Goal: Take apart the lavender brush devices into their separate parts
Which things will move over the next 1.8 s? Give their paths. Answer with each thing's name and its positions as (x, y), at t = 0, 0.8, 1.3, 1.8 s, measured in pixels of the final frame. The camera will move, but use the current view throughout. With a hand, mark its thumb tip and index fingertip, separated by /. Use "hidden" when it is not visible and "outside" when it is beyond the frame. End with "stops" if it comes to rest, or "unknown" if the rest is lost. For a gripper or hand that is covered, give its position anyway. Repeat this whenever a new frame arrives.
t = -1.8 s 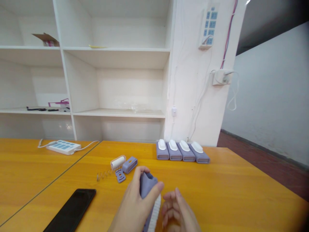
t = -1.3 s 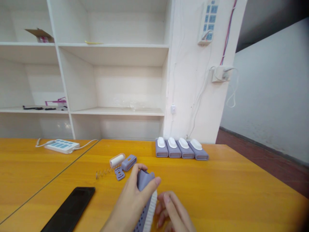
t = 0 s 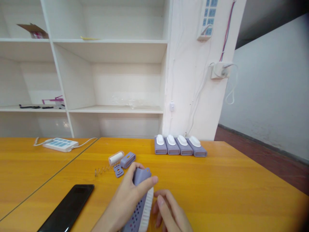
lavender perforated brush housing: (137, 201) (134, 201) (135, 196) (126, 201)
white bristle brush head: (147, 210) (144, 209) (142, 205) (138, 206)
left hand: (156, 178)/(146, 173) (153, 177)/(145, 172) (150, 170)/(146, 169) (147, 170)/(143, 167)
right hand: (159, 195)/(153, 201) (160, 197)/(152, 198) (154, 203)/(150, 198) (155, 203)/(150, 197)

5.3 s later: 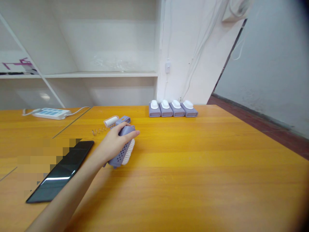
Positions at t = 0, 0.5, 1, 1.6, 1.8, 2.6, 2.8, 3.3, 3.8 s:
lavender perforated brush housing: (121, 147) (114, 145) (131, 152) (142, 157) (143, 158) (153, 151) (154, 148) stops
white bristle brush head: (129, 152) (124, 151) (143, 154) (154, 160) (156, 161) (170, 150) (170, 147) (171, 144) (167, 152)
left hand: (139, 131)/(135, 131) (132, 125)/(131, 128) (139, 124)/(141, 133) (151, 130)/(148, 138) (149, 130)/(151, 138) (144, 129)/(156, 139) (145, 131)/(156, 138) (161, 169)/(152, 124) (163, 169)/(155, 133)

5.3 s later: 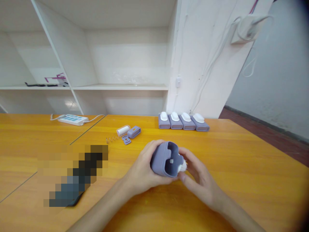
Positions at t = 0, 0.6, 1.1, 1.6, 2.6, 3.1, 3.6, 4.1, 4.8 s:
lavender perforated brush housing: (166, 160) (169, 168) (172, 170) (172, 170) (172, 172) (174, 174) (175, 174) (175, 177) (174, 177)
white bristle brush head: (183, 166) (186, 173) (190, 178) (189, 178) (189, 180) (190, 182) stops
left hand: (177, 180)/(170, 147) (172, 180)/(174, 151) (172, 179)/(177, 153) (174, 179)/(178, 154) (173, 179)/(178, 156) (172, 180)/(180, 157) (174, 179)/(181, 160) (168, 177)/(180, 158) (170, 175)/(181, 158)
right hand: (179, 171)/(174, 152) (175, 180)/(174, 169) (172, 181)/(173, 167) (172, 182)/(173, 168) (181, 176)/(181, 181) (180, 174)/(186, 185) (180, 175)/(191, 183) (179, 178)/(188, 183) (179, 178)/(190, 182)

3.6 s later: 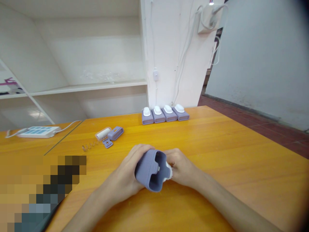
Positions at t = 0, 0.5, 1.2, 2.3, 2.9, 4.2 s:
lavender perforated brush housing: (152, 169) (153, 173) (152, 172) (153, 171) (139, 153) (150, 159)
white bristle brush head: (169, 171) (170, 172) (170, 172) (170, 172) (152, 155) (164, 155)
left hand: (152, 174)/(157, 154) (147, 173)/(156, 152) (149, 171)/(157, 151) (154, 172)/(158, 152) (156, 167)/(148, 152) (154, 157)/(152, 144)
right hand: (159, 169)/(168, 174) (158, 172)/(166, 175) (158, 172)/(168, 173) (158, 173)/(166, 175) (160, 165)/(158, 172) (159, 158)/(164, 144)

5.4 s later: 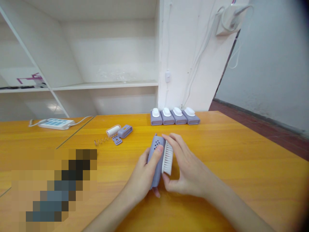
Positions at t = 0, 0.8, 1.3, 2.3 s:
lavender perforated brush housing: (155, 161) (154, 159) (160, 161) (160, 176)
white bristle brush head: (168, 158) (167, 157) (175, 158) (181, 164)
left hand: (161, 146)/(164, 150) (160, 144)/(167, 152) (167, 154)/(165, 147) (161, 192)/(151, 146)
right hand: (169, 172)/(163, 136) (168, 173)/(162, 140) (172, 159)/(176, 136) (181, 172)/(161, 150)

